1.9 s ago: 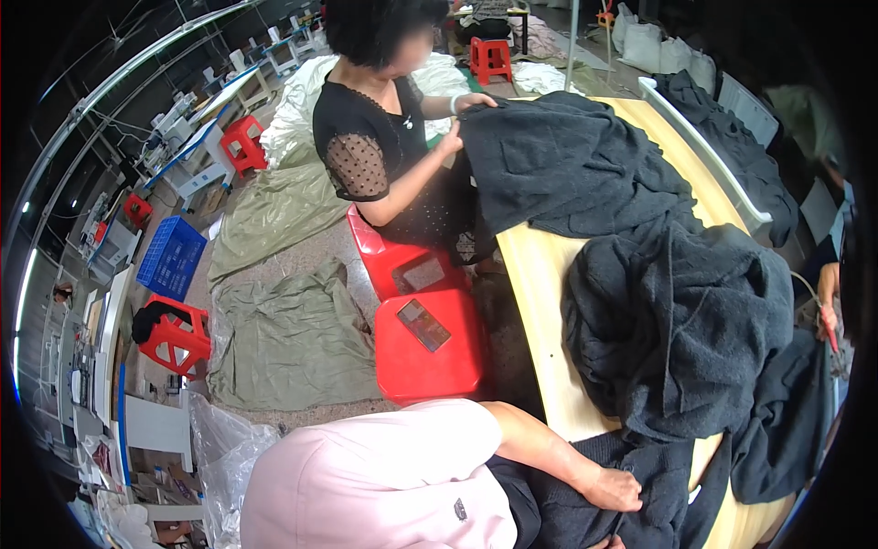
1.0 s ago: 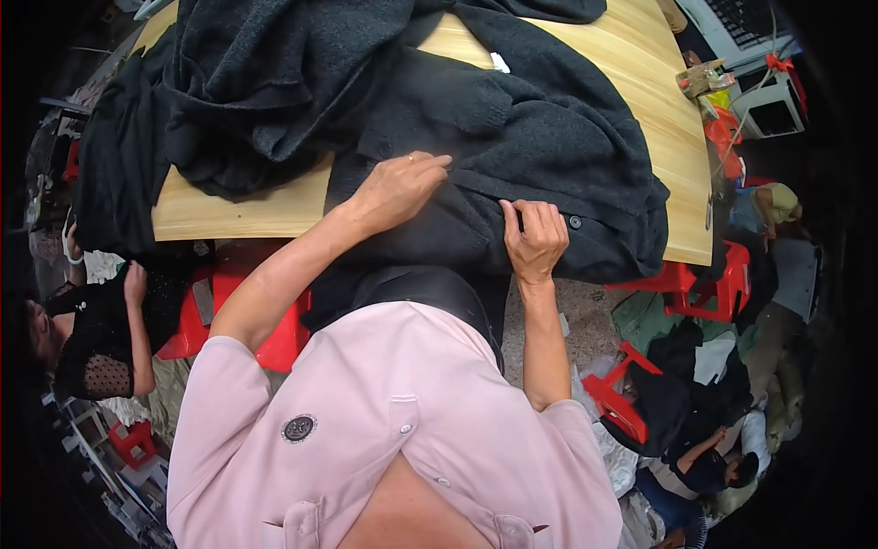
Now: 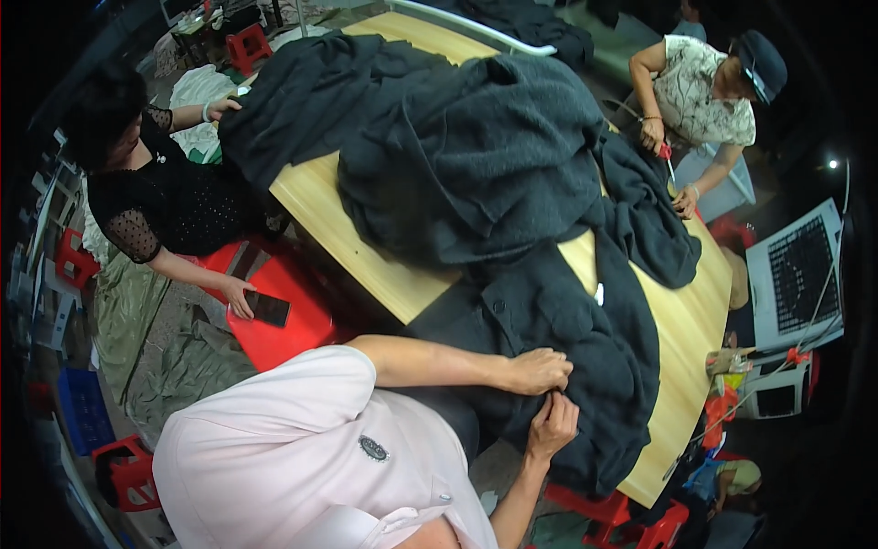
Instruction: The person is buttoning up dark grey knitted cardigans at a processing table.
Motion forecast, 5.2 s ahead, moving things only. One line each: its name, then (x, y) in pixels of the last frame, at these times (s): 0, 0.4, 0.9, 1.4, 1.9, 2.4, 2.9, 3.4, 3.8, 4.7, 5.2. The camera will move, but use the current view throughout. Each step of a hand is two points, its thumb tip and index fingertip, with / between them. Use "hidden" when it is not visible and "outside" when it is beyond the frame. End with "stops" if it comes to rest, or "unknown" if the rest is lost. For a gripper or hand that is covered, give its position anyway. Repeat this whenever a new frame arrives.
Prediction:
left hand: (554, 389)/(556, 388) (559, 394)/(561, 388) (557, 399)/(563, 392) (561, 393)/(564, 391) (540, 393)/(543, 389) (567, 413)/(570, 412) (575, 417)/(574, 410) (578, 429)/(578, 425) (581, 436)/(590, 424) (599, 432)/(595, 429) (593, 438)/(595, 431)
right hand: (553, 396)/(556, 394) (559, 400)/(561, 397) (558, 397)/(562, 398) (562, 392)/(563, 404) (562, 410)/(572, 409) (564, 434)/(575, 429) (573, 433)/(577, 431) (575, 427)/(581, 430) (581, 424)/(589, 431) (579, 424)/(584, 432) (581, 431)/(587, 436)

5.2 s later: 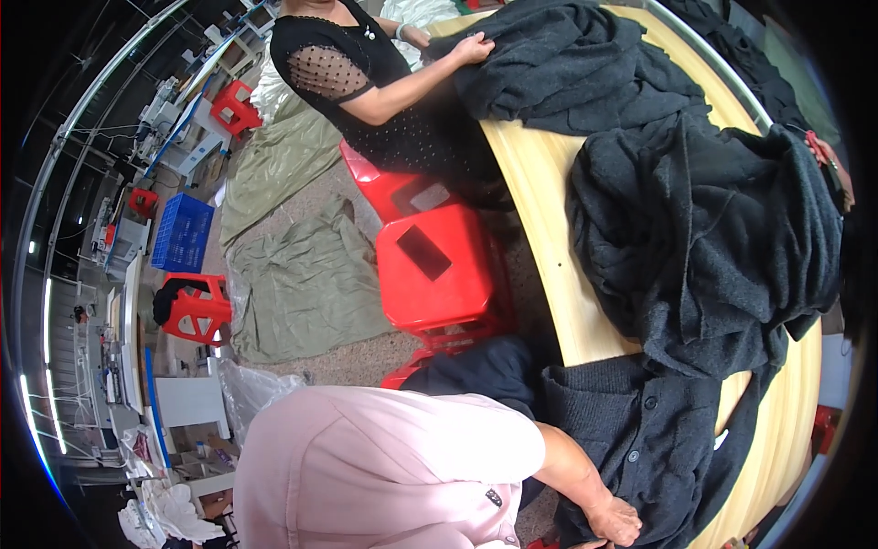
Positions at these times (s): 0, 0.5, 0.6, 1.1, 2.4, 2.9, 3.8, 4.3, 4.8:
dark grey knitted cardigan: (642, 460) (633, 455) (628, 457) (630, 462) (603, 513) (652, 468) (507, 227) (482, 240) (623, 52)
left hand: (611, 548)/(618, 544) (556, 537)/(599, 546) (557, 529)/(604, 534) (606, 417)/(633, 414) (503, 348)/(521, 347) (444, 459)/(617, 323) (380, 291)/(444, 264) (376, 262)/(435, 261) (588, 86)/(592, 18)
right hand: (610, 539)/(609, 543) outside outside outside unknown

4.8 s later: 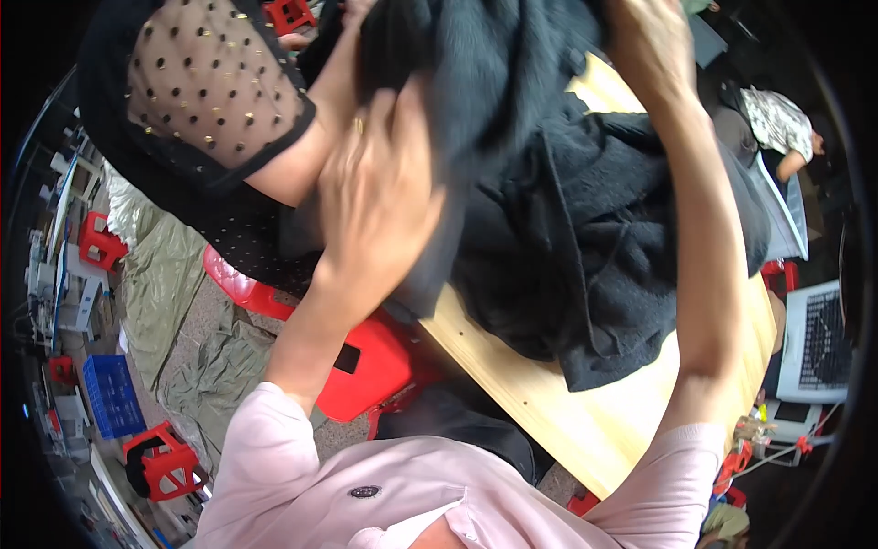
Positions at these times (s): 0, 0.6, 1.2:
dark grey knitted cardigan: (460, 103) (411, 174) (428, 162)
dark grey knitted cardigan: (638, 206) (660, 200) (775, 230)
left hand: (426, 164)/(412, 83) (412, 169)/(419, 161) (584, 255)/(584, 178)
right hand: outside (706, 205)/(721, 191) unknown

